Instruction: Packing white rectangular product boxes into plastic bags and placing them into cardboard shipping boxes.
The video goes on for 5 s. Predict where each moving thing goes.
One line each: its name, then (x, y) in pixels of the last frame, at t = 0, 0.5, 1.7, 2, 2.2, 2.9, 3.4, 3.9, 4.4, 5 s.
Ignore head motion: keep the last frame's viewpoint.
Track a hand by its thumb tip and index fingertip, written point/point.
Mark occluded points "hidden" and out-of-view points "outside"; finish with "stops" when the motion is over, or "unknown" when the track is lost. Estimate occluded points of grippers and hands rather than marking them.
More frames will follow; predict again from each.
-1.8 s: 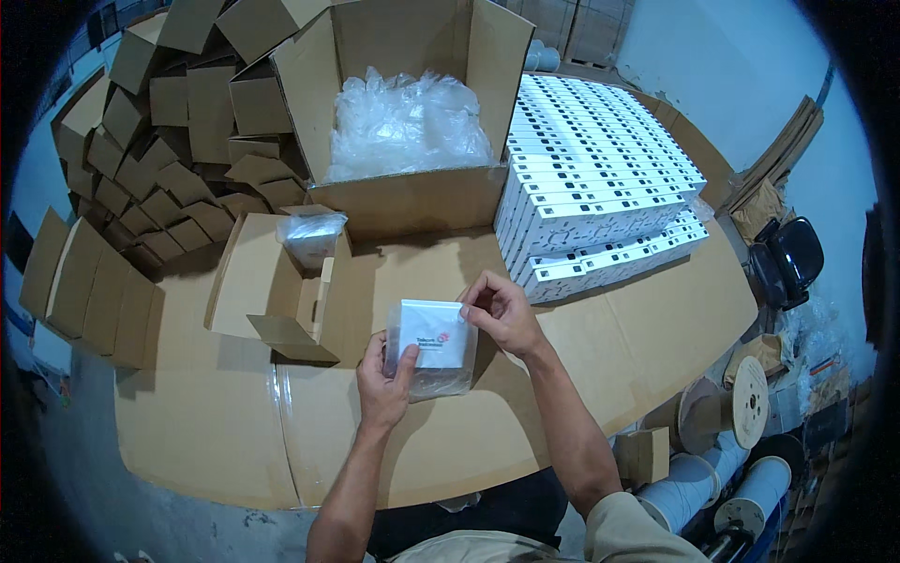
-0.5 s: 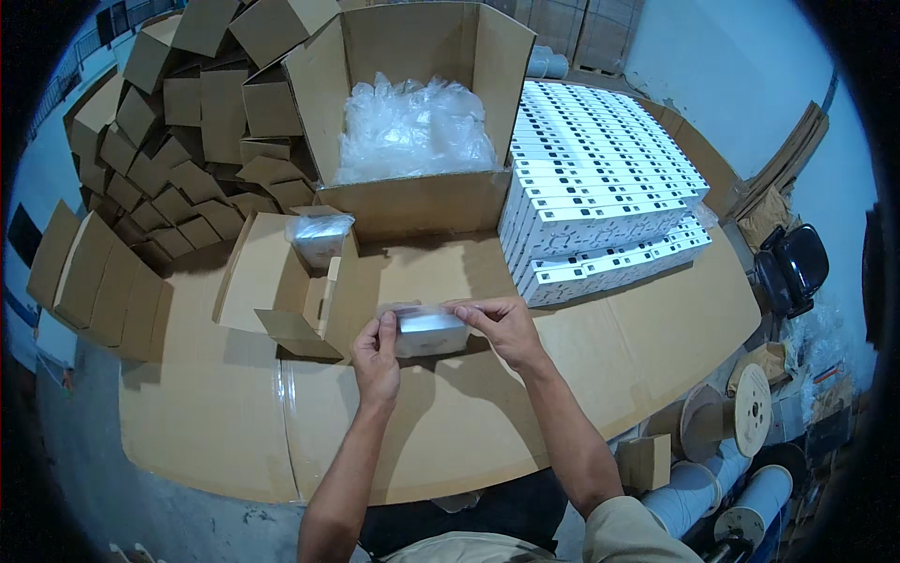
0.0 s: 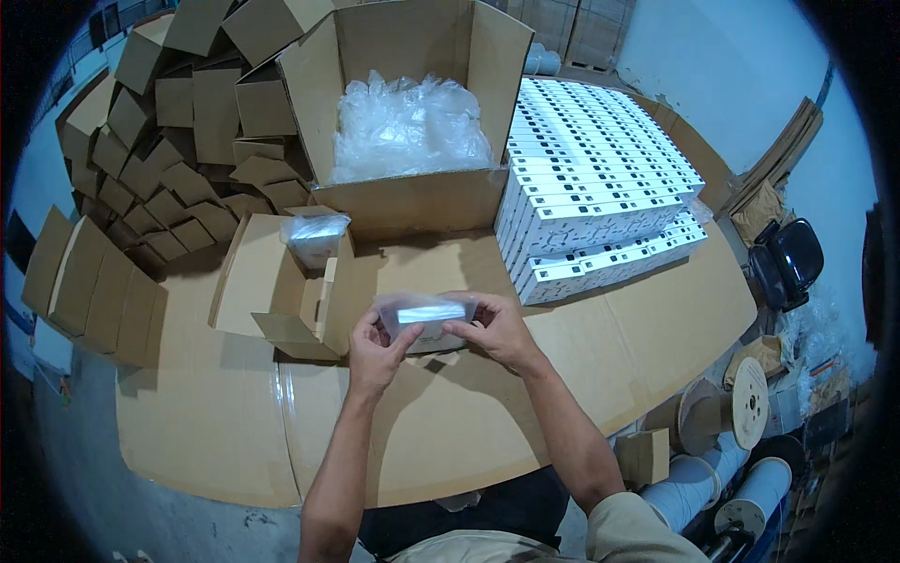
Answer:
white product box with red logo: (430, 327) (430, 332) (434, 332) (444, 328) (439, 330) (431, 328) (389, 249) (325, 229) (314, 235) (318, 251)
clear plastic bag: (427, 320) (429, 326) (430, 326) (441, 327) (436, 330) (428, 329) (383, 249) (318, 229) (308, 235) (311, 247)
left hand: (416, 324)/(408, 304) (409, 318)/(407, 315) (401, 314)/(379, 296) (431, 339)/(434, 323) (431, 337)/(429, 317) (429, 348)/(411, 315) (424, 436)/(402, 395) (420, 433)/(405, 398) (416, 429)/(403, 397) (413, 422)/(399, 388)
right hand: (447, 321)/(442, 302) (452, 323)/(447, 315) (455, 330)/(446, 312) (455, 328)/(446, 310) (457, 331)/(449, 314) (459, 327)/(451, 306) (427, 268)/(428, 249) (357, 231)/(357, 216) (346, 231)/(337, 217) (342, 243)/(337, 235)

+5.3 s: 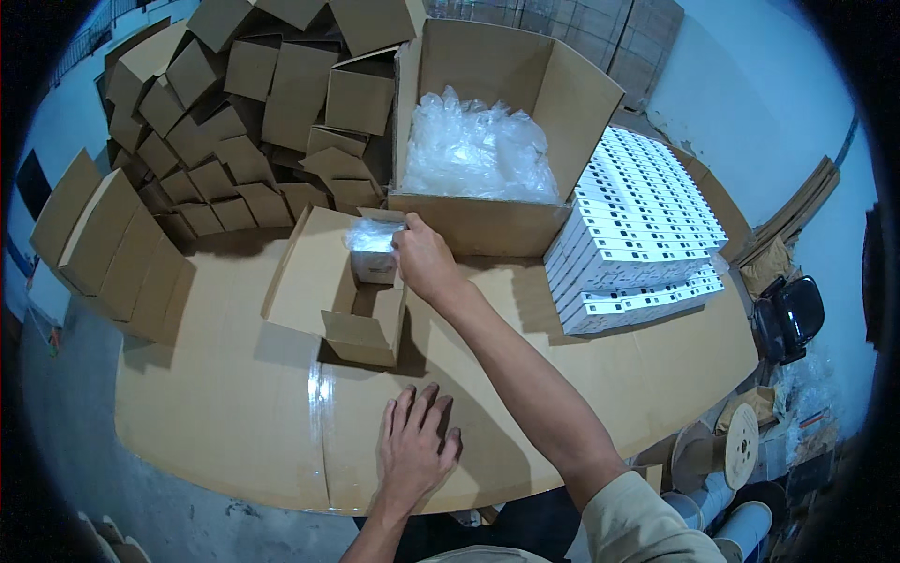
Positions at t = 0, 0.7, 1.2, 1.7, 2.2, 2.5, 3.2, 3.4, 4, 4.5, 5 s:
white product box with red logo: hidden hidden (723, 243) (717, 247) (712, 270) (725, 284) (555, 332) (508, 328) (486, 311) (485, 317) (493, 316)
left hand: (455, 433)/(445, 400) (458, 383)/(460, 354) (474, 348)/(471, 325) (468, 348)/(463, 325) (469, 348)/(461, 324) (460, 352)/(462, 327) (477, 345)/(477, 330) (461, 326)/(467, 314) (456, 329)/(451, 304) (455, 335)/(450, 310) (472, 309)/(463, 279)
right hand: (401, 253)/(400, 249) (631, 263)/(637, 237) (724, 254)/(726, 234) (712, 256)/(718, 238) (716, 280)/(721, 266) (726, 295)/(734, 282) (561, 344)/(565, 323) (519, 344)/(517, 322) (499, 331)/(514, 295) (500, 337)/(511, 302) (512, 347)/(526, 301)

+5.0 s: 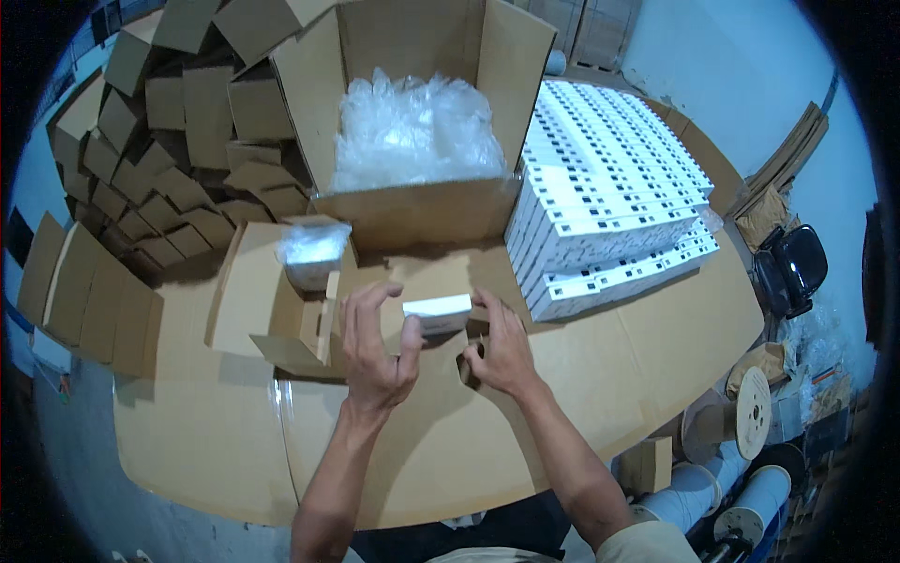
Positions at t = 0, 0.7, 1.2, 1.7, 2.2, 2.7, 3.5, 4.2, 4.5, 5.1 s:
clear plastic bag: hidden (441, 101) (456, 80) (415, 62) (411, 53) (431, 360) (451, 387) (442, 383) (439, 380) (455, 370)
left hand: (409, 313)/(393, 281) (452, 104)/(435, 87) (440, 66)/(435, 67) (396, 57)/(387, 54) (374, 56)/(365, 64) (401, 349)/(397, 346) (405, 355)/(399, 352) (392, 355)/(390, 354) (391, 351)/(389, 350) (456, 413)/(441, 367)
right hand: (477, 342)/(485, 290) (471, 345)/(481, 303) (470, 342)/(479, 301) (471, 335)/(478, 301) (481, 331)/(487, 302) (471, 359)/(466, 352) (472, 354)/(474, 348) (479, 342)/(473, 348) (473, 345)/(474, 352) (498, 335)/(491, 348)

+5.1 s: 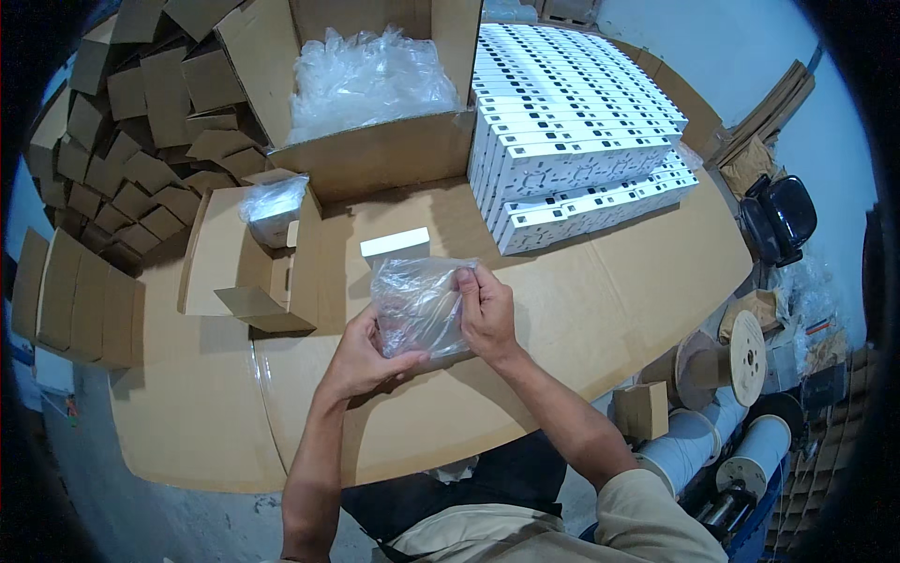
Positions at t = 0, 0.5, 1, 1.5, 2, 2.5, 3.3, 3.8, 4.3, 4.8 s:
white product box with red logo: (395, 251) (395, 251) (395, 251) (395, 251) (395, 251) (395, 251) (395, 251) (399, 253) (422, 207) (410, 239)
clear plastic bag: (422, 310) (422, 327) (418, 321) (417, 324) (419, 326) (405, 325) (411, 331) (407, 315) (404, 311) (402, 307)
left hand: (426, 354)/(408, 309) (377, 299)/(387, 303) (367, 300)/(384, 304) (366, 297)/(381, 301) (372, 297)/(382, 304) (428, 333)/(380, 292) (427, 351)/(399, 308) (417, 328)/(387, 289) stops
right hand: (462, 269)/(457, 285) (442, 279)/(436, 283) (471, 270)/(465, 254) (448, 293)/(448, 282) (446, 302)/(450, 288) (426, 311)/(422, 295) (414, 294)/(393, 281) (426, 263)/(417, 232) (450, 229)/(467, 214) (445, 245)/(461, 229)

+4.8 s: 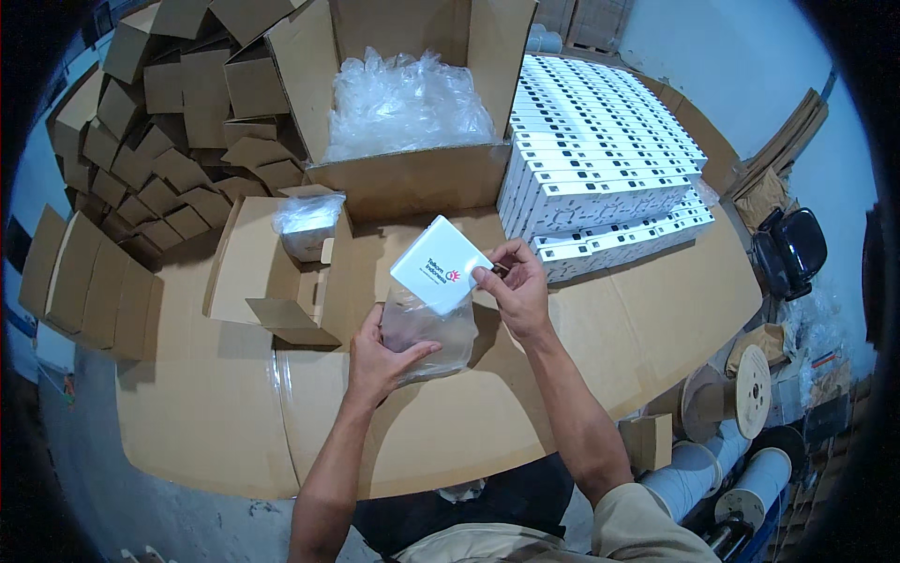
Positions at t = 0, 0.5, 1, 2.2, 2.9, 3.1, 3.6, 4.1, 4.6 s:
white product box with red logo: (442, 265) (443, 285) (444, 295) (413, 310) (422, 311) (420, 310) (430, 313) (431, 314) (424, 308)
clear plastic bag: (429, 329) (431, 333) (435, 333) (422, 322) (422, 307) (419, 300) (427, 310) (428, 306) (423, 300)
left hand: (439, 345)/(410, 309) (438, 344)/(412, 315) (442, 347)/(416, 317) (376, 301)/(387, 285) (368, 297)/(377, 266) (402, 304)/(391, 275) (401, 307)/(405, 301) (394, 301)/(385, 304) (394, 291)/(381, 282)
right hand: (476, 273)/(491, 259) (475, 280)/(495, 272) (473, 283)/(489, 274) (450, 287)/(451, 282) (454, 285)/(457, 276) (439, 303)/(440, 278) (445, 308)/(439, 298) (443, 293)/(454, 288) (449, 310)/(437, 289)

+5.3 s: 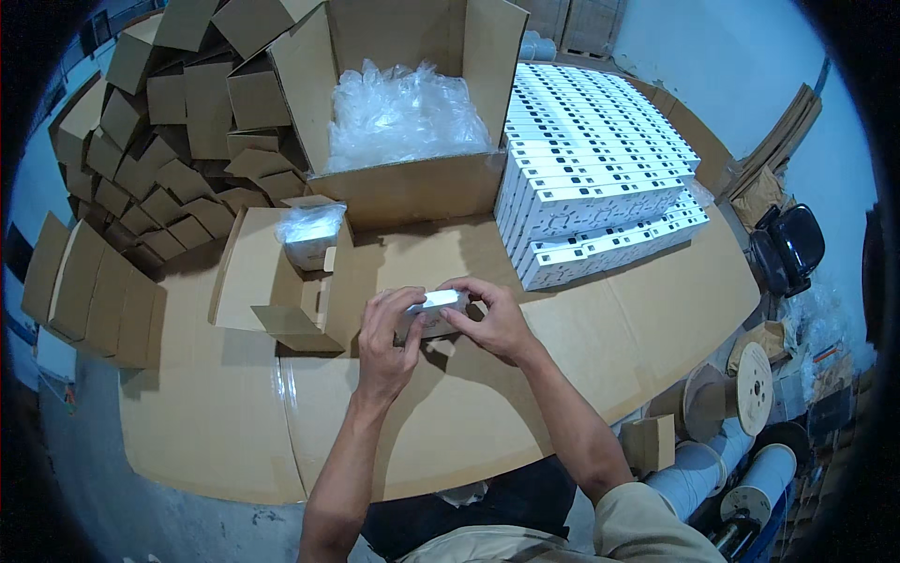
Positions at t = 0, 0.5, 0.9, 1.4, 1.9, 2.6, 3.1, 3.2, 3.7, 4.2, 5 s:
white product box with red logo: (430, 312) (426, 313) (427, 316) (378, 230) (324, 221) (312, 244) (310, 248) (307, 250) (312, 244) stops
clear plastic bag: (429, 312) (423, 313) (425, 316) (374, 230) (321, 221) (308, 241) (306, 243) (305, 245) (310, 237) stops
left hand: (421, 318)/(420, 298) (420, 315)/(406, 290) (425, 335)/(402, 297) (435, 412)/(407, 371) (435, 410)/(407, 372) (433, 410)/(406, 371) (431, 412)/(405, 371) (431, 412)/(405, 372) (420, 369)/(403, 331) (410, 320)/(402, 289) (400, 323)/(398, 291)
right hand: (448, 313)/(442, 293) (453, 314)/(443, 292) (456, 313)/(451, 295) (413, 247)/(413, 229) (359, 224)/(357, 208) (338, 243)/(325, 229) (327, 244)/(331, 244) (325, 248)/(332, 246) (471, 276)/(469, 236) (688, 200)/(690, 177) (682, 195)/(685, 177)

